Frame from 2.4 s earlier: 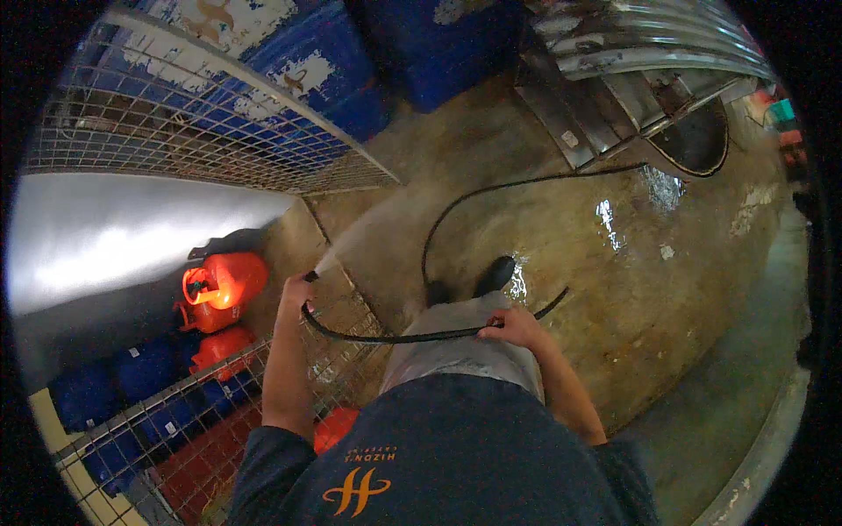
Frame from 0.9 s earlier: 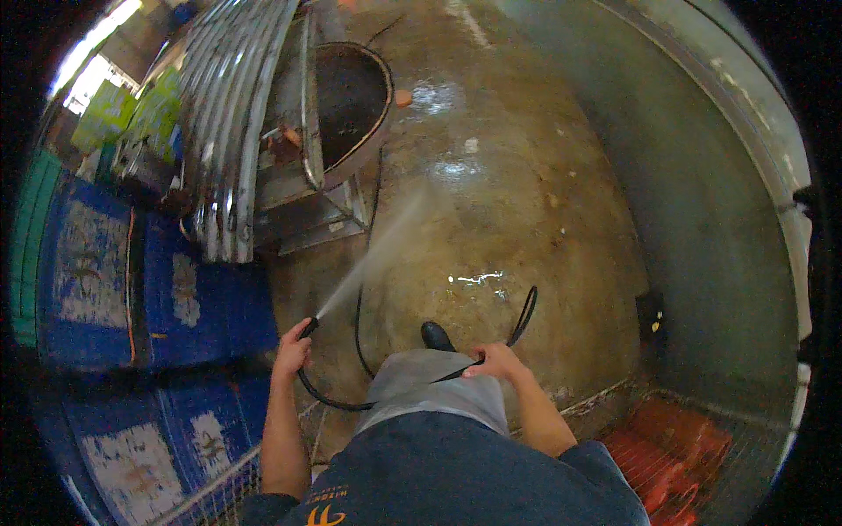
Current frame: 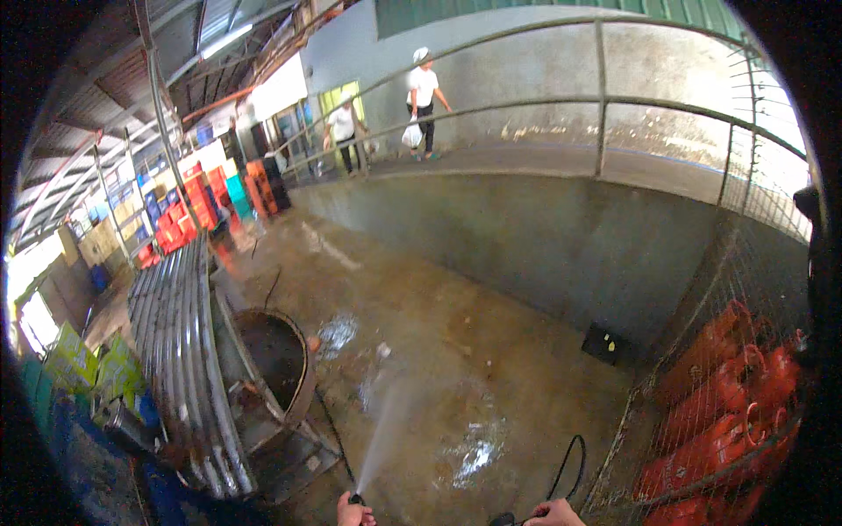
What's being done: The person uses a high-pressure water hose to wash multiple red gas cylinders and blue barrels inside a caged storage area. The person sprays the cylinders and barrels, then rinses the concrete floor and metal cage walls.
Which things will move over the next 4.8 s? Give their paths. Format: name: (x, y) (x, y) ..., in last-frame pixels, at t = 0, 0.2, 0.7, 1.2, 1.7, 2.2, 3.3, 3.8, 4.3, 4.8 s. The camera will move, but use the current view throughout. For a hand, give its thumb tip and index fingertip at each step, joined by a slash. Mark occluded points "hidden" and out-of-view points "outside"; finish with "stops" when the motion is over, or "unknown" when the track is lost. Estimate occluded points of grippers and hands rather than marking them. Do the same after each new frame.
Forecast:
black water hose with spray nozzle: (357, 501) (382, 486) (437, 483) (469, 503) (505, 516) (494, 502) (540, 513) (546, 500) (577, 456) (581, 434)
left hand: (362, 504)/(364, 498) (383, 492)/(383, 481) (379, 431)/(380, 420) (452, 457)/(462, 455) (498, 462)/(506, 453) (465, 445)/(466, 439) (507, 468)/(511, 465) (530, 449)/(533, 437) (551, 418)/(551, 411) (552, 404)/(552, 399)
right hand: (529, 521)/(536, 512) (539, 503)/(545, 497) (543, 485)/(548, 484) outside outside outside outside (622, 521)/(620, 520) (648, 478)/(642, 484) (650, 448)/(647, 450)

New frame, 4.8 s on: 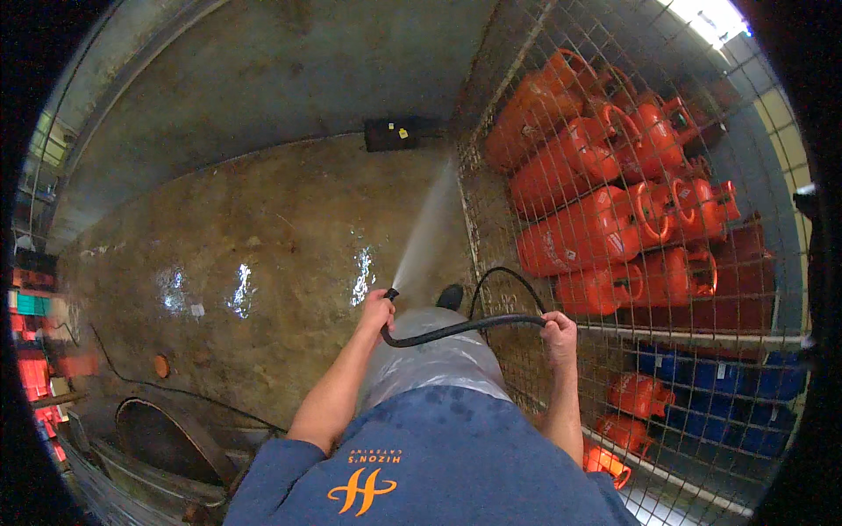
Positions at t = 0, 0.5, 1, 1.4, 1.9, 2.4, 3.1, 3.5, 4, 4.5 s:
black water hose with spray nozzle: (447, 331) (480, 244) (502, 211) (504, 212) (503, 147) (499, 105) (508, 122) (490, 141) (477, 180) (482, 172)
left hand: (391, 306)/(385, 290) (420, 244)/(418, 236) (433, 200)/(434, 199) (437, 193)/(434, 193) (445, 110)/(445, 109) (451, 56)/(449, 61) (470, 81)/(465, 89) (443, 95)/(437, 102) (423, 137)/(413, 135) (426, 134)/(416, 134)
right hand: (546, 321)/(542, 320) (563, 243)/(554, 257) (564, 225)/(564, 239) (562, 220)/(556, 230) (558, 199)/(541, 217) (515, 165)/(496, 190) (519, 184)/(497, 207) (512, 208)/(500, 232) (518, 249)/(509, 276) (531, 242)/(522, 268)

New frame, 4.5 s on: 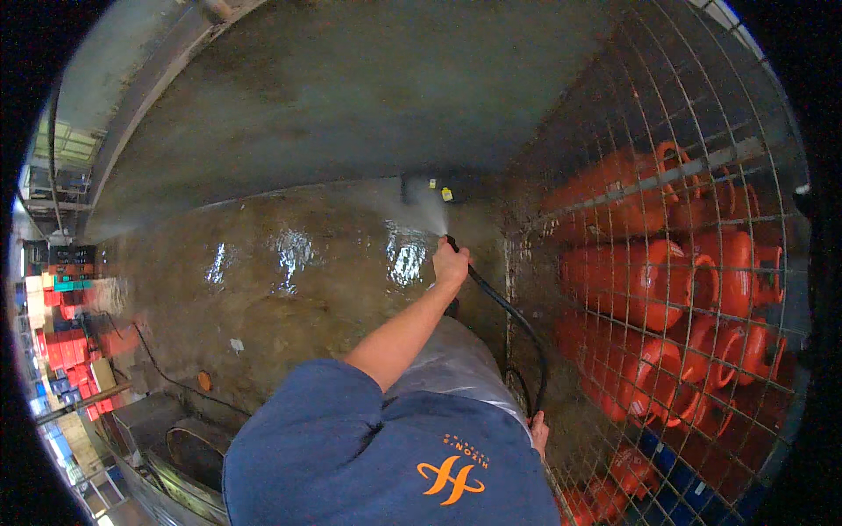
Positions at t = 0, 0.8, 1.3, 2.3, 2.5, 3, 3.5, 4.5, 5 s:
black water hose with spray nozzle: (518, 317) (453, 307) (440, 347) (414, 404) (404, 402) (403, 366) (397, 338) (356, 295) (352, 273)
left hand: (462, 249)/(452, 242) (374, 299)/(374, 296) (360, 342)/(355, 334) (343, 425)/(336, 425) (331, 423)/(322, 424) (347, 364)/(345, 353) (336, 348)/(333, 342) (301, 316)/(298, 310) (301, 311)/(299, 311)
right hand: (543, 409)/(527, 426) (543, 338)/(538, 356) (532, 353)/(538, 368) (493, 355)/(501, 366) (480, 356)/(497, 365) (464, 317)/(474, 333) (436, 268)/(449, 285) (385, 198)/(395, 211) (367, 179)/(379, 191)

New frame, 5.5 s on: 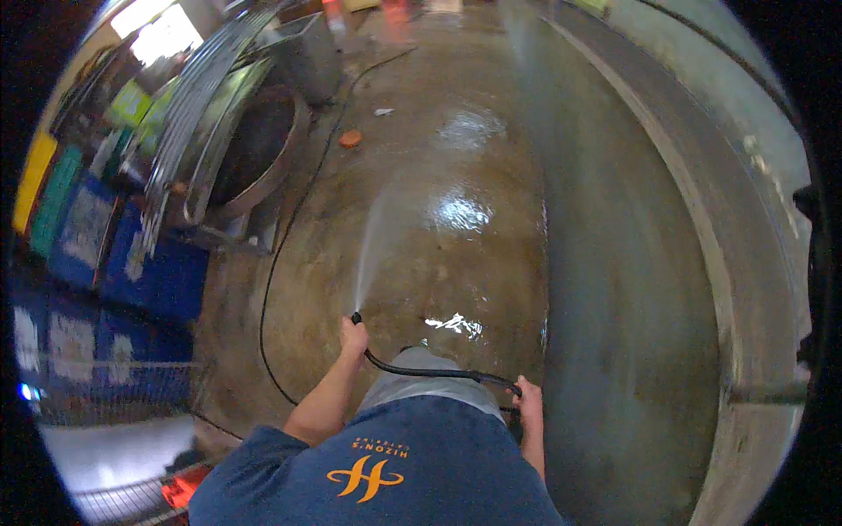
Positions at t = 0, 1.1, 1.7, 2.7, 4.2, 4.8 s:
black water hose with spray nozzle: (428, 373) (381, 335) (377, 320) (345, 262) (385, 264) (417, 237)
left hand: (360, 325)/(356, 319) (311, 321)/(303, 317) (312, 291)/(312, 283) (308, 244)/(315, 239) (379, 213)/(392, 211) (429, 140)/(439, 127)
right hand: (522, 376)/(511, 389) (454, 292)/(456, 312) (447, 290)/(456, 299) (404, 216)/(408, 233) (487, 274)/(480, 284) (506, 285)/(499, 289)

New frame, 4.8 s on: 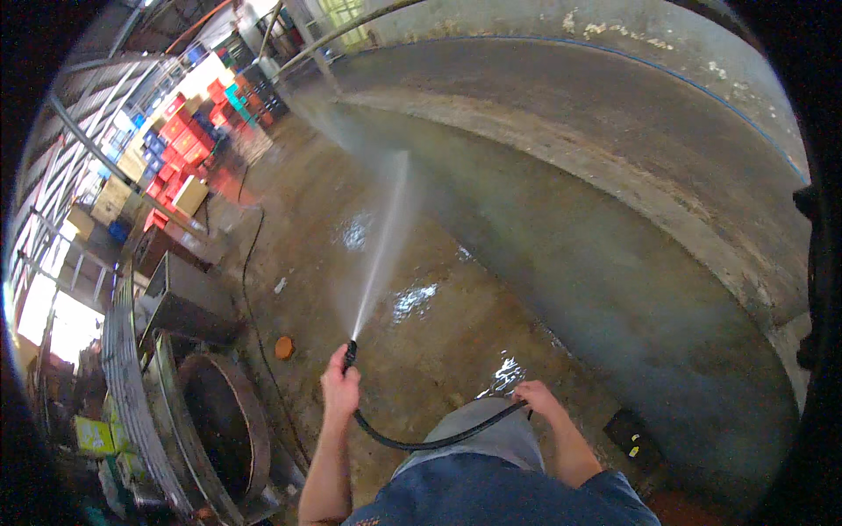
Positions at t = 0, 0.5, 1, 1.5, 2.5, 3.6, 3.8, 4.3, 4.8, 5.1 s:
black water hose with spray nozzle: (421, 446) (313, 462) (292, 422) (254, 421) (458, 457) (364, 444) (404, 445) (411, 427) (374, 390) (371, 357)
left hand: (349, 371)/(344, 349) (323, 318)/(361, 276) (302, 280)/(342, 236) (258, 263)/(305, 221) (488, 331)/(511, 299) (315, 375)/(320, 363) (347, 390)/(349, 381) (353, 402)/(350, 395) (337, 367)/(342, 358) (329, 339)/(330, 332)
right hand: (516, 394)/(513, 399) (449, 416)/(448, 423) (441, 439)/(435, 446) (401, 478)/(396, 481) outside/(501, 520) (452, 465)/(462, 458) (485, 436)/(489, 437) (486, 375)/(492, 385) (428, 330)/(436, 341) (426, 294)/(433, 309)

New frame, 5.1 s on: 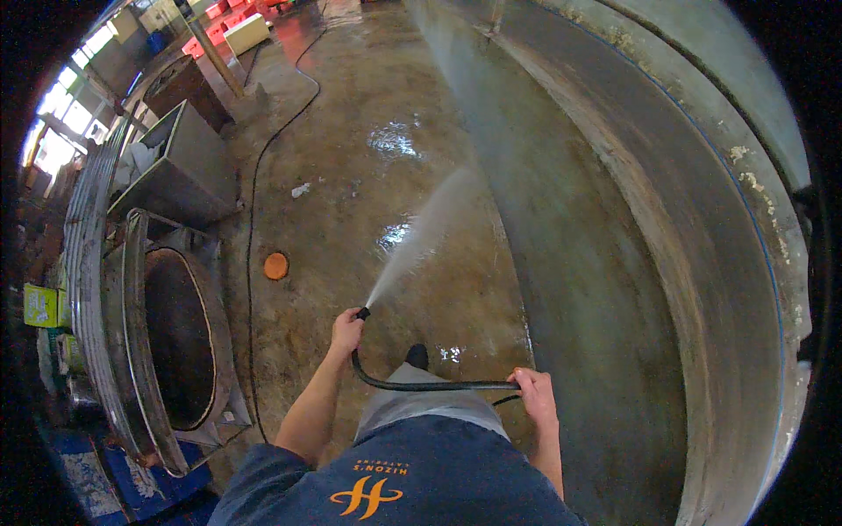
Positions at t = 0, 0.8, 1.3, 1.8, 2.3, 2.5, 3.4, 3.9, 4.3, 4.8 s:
black water hose with spray nozzle: (414, 387) (465, 315) (441, 310) (418, 308) (432, 392) (425, 370) (411, 391) (404, 391) (411, 398) (418, 410)
left hand: (358, 322)/(360, 310) (401, 288)/(402, 280) (379, 299)/(378, 291) (350, 351)/(346, 351) (380, 436)/(377, 436) (372, 424)/(368, 425) (332, 404)/(323, 399) (326, 393)/(318, 383) (331, 395)/(326, 382) (351, 410)/(347, 396)
right hand: (519, 371)/(512, 383) (550, 254)/(546, 272) (496, 236)/(501, 250) (446, 230)/(456, 238) (430, 303)/(443, 297) (420, 287)/(435, 282) (446, 319)/(456, 317) (444, 318)/(452, 320) (445, 325)/(454, 327) (439, 329)/(451, 332)

